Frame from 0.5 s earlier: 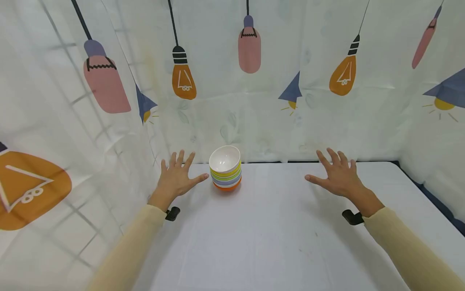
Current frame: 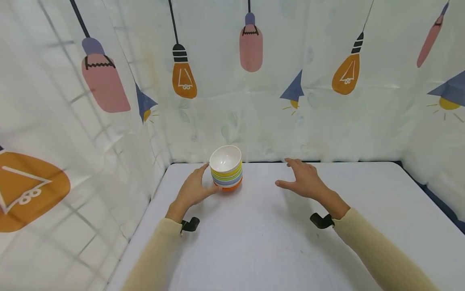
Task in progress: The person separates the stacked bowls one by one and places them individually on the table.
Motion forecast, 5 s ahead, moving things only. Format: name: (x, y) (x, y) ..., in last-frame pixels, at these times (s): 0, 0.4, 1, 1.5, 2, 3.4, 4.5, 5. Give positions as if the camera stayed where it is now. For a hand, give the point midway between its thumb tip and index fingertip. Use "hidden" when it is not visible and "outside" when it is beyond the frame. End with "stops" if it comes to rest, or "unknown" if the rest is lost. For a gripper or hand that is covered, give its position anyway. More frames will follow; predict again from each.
wide cream-white bowl: (225, 158) (225, 158) (225, 158) (225, 159) (225, 159) (246, 149) (297, 164) (310, 165)
left hand: (206, 177) (213, 180) stops
right hand: (276, 172) (249, 167) (227, 159) (221, 160) (221, 159) (240, 152) (293, 167) (306, 168)

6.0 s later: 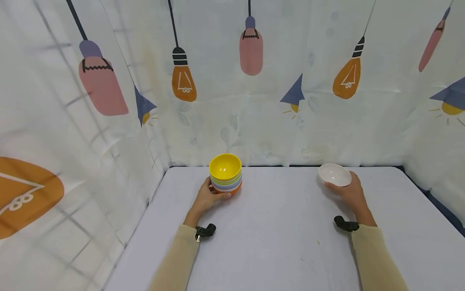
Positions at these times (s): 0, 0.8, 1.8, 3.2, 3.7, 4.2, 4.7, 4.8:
right hand: (331, 179) (338, 175) (341, 172) (349, 172) (331, 155) (273, 163) (247, 176) (243, 177)

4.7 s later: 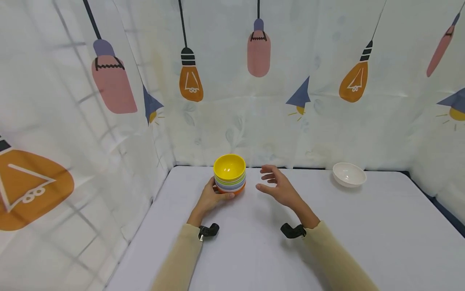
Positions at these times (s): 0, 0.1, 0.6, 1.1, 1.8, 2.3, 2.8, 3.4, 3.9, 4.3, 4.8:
yellow bowl: (230, 167) (230, 167) (230, 167) (229, 167) (229, 167) (229, 167) (229, 167) (230, 162) (240, 157) (254, 159) (272, 165)
right hand: (251, 177) (248, 178) (232, 171) (226, 168) (224, 168) (223, 170) (223, 169) (222, 165) (232, 159) (247, 160) (265, 167)

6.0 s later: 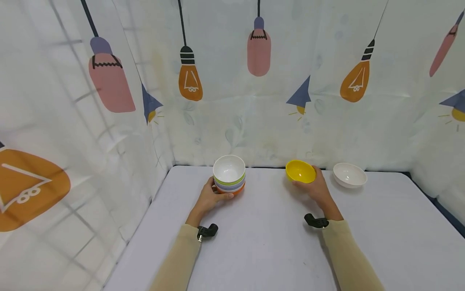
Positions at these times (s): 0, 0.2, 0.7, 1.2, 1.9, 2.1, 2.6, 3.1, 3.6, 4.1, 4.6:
yellow bowl: (300, 171) (303, 173) (308, 174) (309, 174) stops
right hand: (297, 175) (300, 175) (306, 177) (308, 176) (309, 176) (309, 175) (309, 176) (311, 176) (313, 172) (303, 164) (275, 167)

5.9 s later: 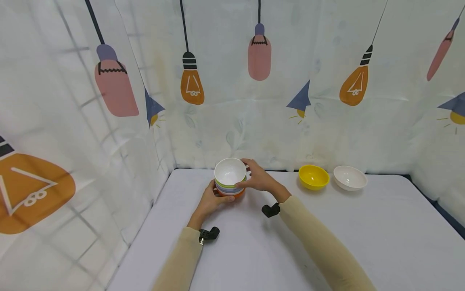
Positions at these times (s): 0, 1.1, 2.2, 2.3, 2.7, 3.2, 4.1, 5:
small white bowl: (230, 171) (230, 172) (239, 164) (242, 162) (254, 161) (269, 166) (274, 174) (277, 177)
right hand: (230, 173) (224, 174) (233, 166) (236, 165) (249, 163) (266, 167) (269, 176) (275, 179)

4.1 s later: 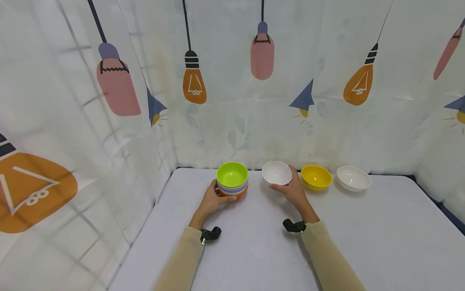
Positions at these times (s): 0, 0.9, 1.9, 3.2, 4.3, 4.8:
right hand: (272, 176) (277, 178) (276, 177) (276, 170) (239, 183) (233, 178)

